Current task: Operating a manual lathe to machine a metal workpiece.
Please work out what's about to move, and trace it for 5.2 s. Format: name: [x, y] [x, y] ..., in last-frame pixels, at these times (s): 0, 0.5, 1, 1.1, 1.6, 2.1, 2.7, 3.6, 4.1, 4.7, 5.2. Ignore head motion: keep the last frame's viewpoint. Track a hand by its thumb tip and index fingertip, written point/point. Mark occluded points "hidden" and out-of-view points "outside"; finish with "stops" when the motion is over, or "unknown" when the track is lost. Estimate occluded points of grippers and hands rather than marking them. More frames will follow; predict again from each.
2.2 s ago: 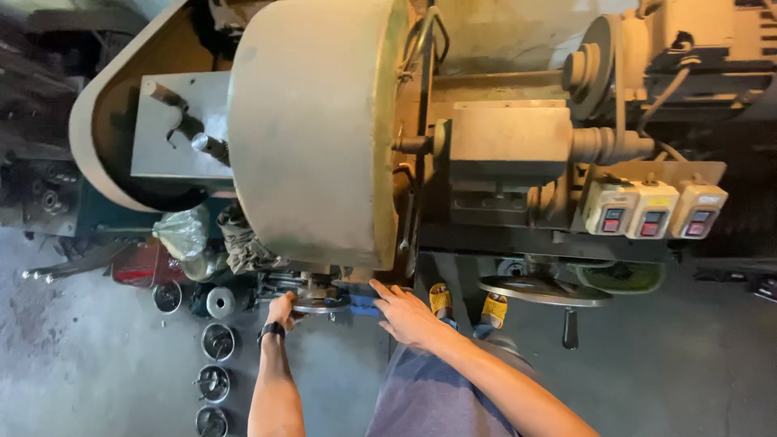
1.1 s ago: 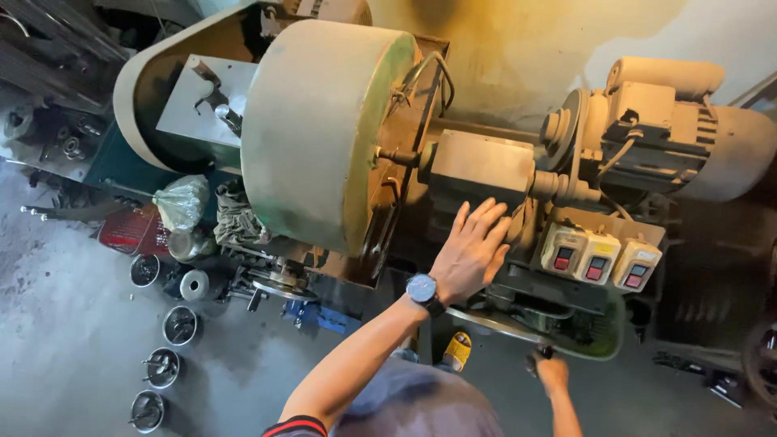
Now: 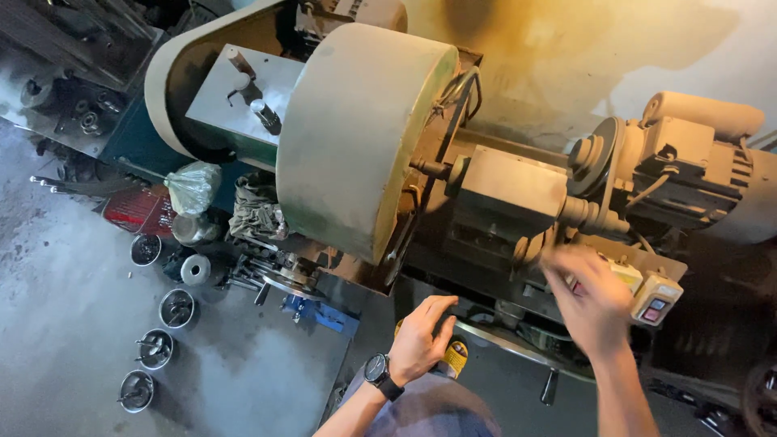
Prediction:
large handwheel with crank handle: [516, 347] [516, 347] [516, 347] [516, 347] [516, 347] [516, 347] [516, 347] [502, 344] [500, 338] [497, 331] [497, 331]
small chrome handwheel: [290, 285] [290, 285] [290, 285] [290, 285] [290, 285] [290, 285] [290, 285] [290, 285] [290, 285] [300, 280] [309, 278]
left hand: [453, 320]/[454, 299] [432, 309]/[433, 286] [427, 305]/[428, 285] [427, 305]/[428, 286] [427, 312]/[429, 295] [416, 312]/[417, 293] [449, 301]/[452, 283] [496, 249]/[508, 206] [467, 300]/[470, 277] [279, 274]/[268, 281] [298, 266]/[280, 268]
right hand: [544, 266]/[549, 258] [431, 145]/[410, 127] [434, 144]/[410, 124] [435, 148]/[417, 122] [426, 163]/[409, 128] [436, 148]/[412, 122] [502, 256]/[504, 256] [458, 346]/[456, 357] unknown

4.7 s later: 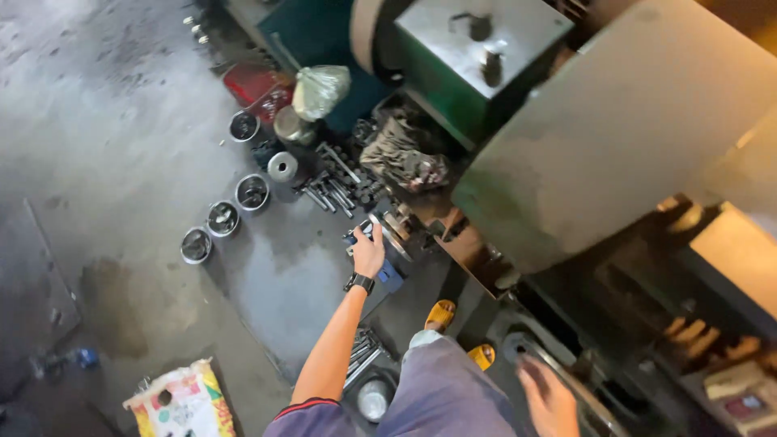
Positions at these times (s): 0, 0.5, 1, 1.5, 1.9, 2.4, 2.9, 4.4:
large handwheel with crank handle: [571, 388] [571, 388] [571, 388] [571, 388] [540, 390] [557, 399] [563, 402] [584, 417]
grinding spindle carriage with motor: [734, 267] [734, 267] [734, 267] [734, 267] [734, 267] [722, 277] [726, 283] [730, 282]
left hand: [379, 225]/[361, 225] [392, 222]/[372, 215] [388, 220]/[371, 221] [513, 360]/[515, 338] [714, 375]/[771, 356] [692, 354]/[763, 334] [693, 356]/[767, 339] [688, 351]/[768, 337]
right hand: [525, 375]/[527, 361] [444, 319]/[454, 287] [443, 325]/[453, 296] outside outside [490, 362]/[484, 368] outside outside

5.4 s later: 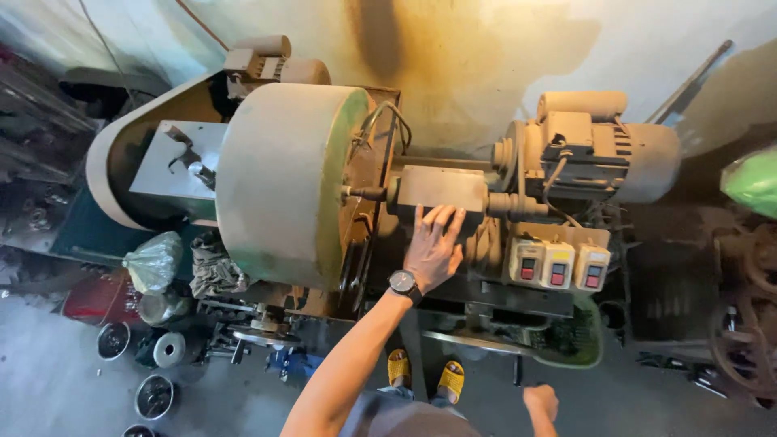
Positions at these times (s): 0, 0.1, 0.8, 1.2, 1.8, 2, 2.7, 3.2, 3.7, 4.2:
large handwheel with crank handle: [478, 342] [478, 342] [478, 342] [478, 342] [478, 342] [478, 342] [460, 375] [444, 356] [454, 338] [466, 321]
grinding spindle carriage with motor: [442, 193] [442, 193] [442, 193] [442, 193] [442, 193] [442, 193] [393, 232] [373, 209] [438, 204] [489, 191]
left hand: [457, 248]/[462, 207] [460, 248]/[464, 207] [479, 257]/[484, 224] [520, 296]/[530, 265] [526, 311]/[539, 272] [531, 318]/[533, 279] [418, 367]/[415, 351] [447, 347]/[449, 339] [451, 344]/[453, 331] [290, 281]/[241, 253]
right hand: [524, 375]/[533, 387] [517, 375]/[525, 382] [523, 357]/[521, 355] [547, 301]/[562, 267] [554, 310]/[567, 277] [567, 315]/[584, 292] [429, 370]/[442, 363] [481, 376]/[481, 381] [444, 381]/[440, 380] [448, 352]/[446, 344]

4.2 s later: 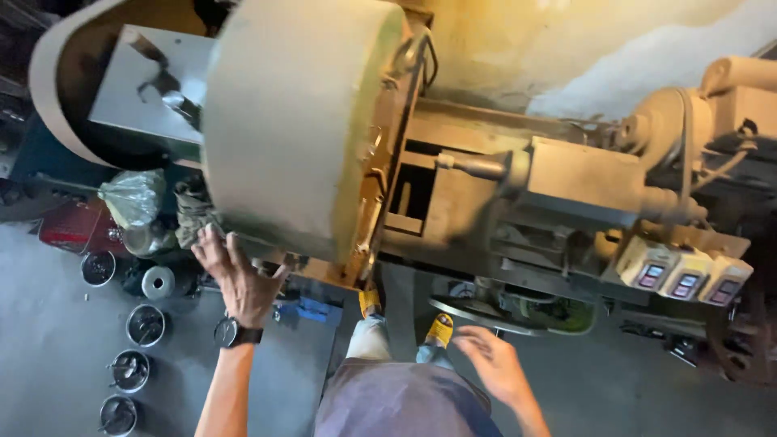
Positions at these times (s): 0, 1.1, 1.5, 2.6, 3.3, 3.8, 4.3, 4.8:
curved hinged chuck guard: [297, 127] outside [366, 1] stops
small metal gear workpiece: hidden hidden hidden [367, 228] [365, 161] [362, 154] stops
round lathe chuck: [309, 145] [309, 145] [309, 145] [309, 145] [308, 144] [309, 142] [306, 138] [307, 160]
left hand: [291, 262]/[230, 233] outside [208, 26]/outside [344, 215]/[343, 155] [267, 116]/[276, 98] [268, 114]/[276, 96] [271, 118]/[260, 81] [273, 141]/[261, 107]
right hand: [468, 342]/[464, 331] [391, 286]/[394, 268] [374, 261]/[374, 243] [367, 248]/[369, 226] [362, 180]/[371, 164] [358, 175]/[367, 157] [390, 143]/[378, 136] [391, 122]/[352, 137]

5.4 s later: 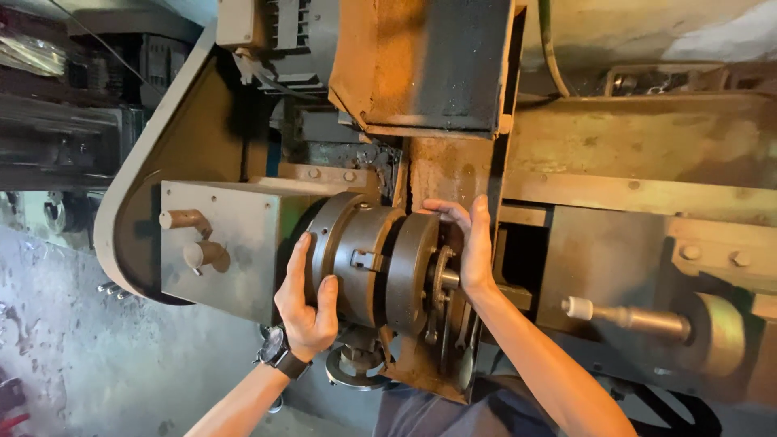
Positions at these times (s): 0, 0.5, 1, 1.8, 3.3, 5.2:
round lathe chuck: [374, 265] [370, 262] [360, 272] [341, 287] [370, 235] [380, 250]
long metal wrench: [467, 350] [467, 350] [467, 350] [460, 381] [467, 360] [467, 353]
left hand: [324, 274]/[302, 234] [314, 259]/[288, 224] [317, 261]/[289, 225] [313, 310]/[270, 292] [500, 254]/[476, 233] unknown
right hand: [484, 197]/[424, 206] [485, 259]/[487, 249] [448, 376]/[481, 355] [473, 378]/[464, 377] [470, 367]/[469, 360] [485, 378]/[482, 361]

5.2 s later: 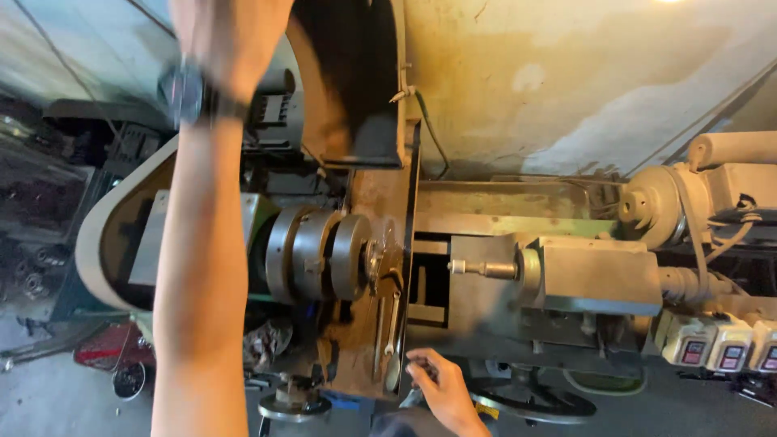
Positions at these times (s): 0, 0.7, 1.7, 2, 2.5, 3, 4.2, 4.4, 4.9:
large handwheel with crank handle: [534, 399] [534, 399] [498, 400] [525, 408] [528, 399] [525, 390] [560, 414] [560, 414] [507, 359]
grinding spindle carriage with motor: [597, 277] [597, 277] [506, 271] [549, 273] [519, 258] [493, 243] [546, 309] stops
right hand: [413, 368]/[410, 358] [476, 417]/[473, 411] [544, 434]/outside outside [471, 416]/[469, 412] [560, 409]/[566, 406] [639, 305]/[650, 283] [674, 315]/[668, 301] [564, 372]/[570, 374]

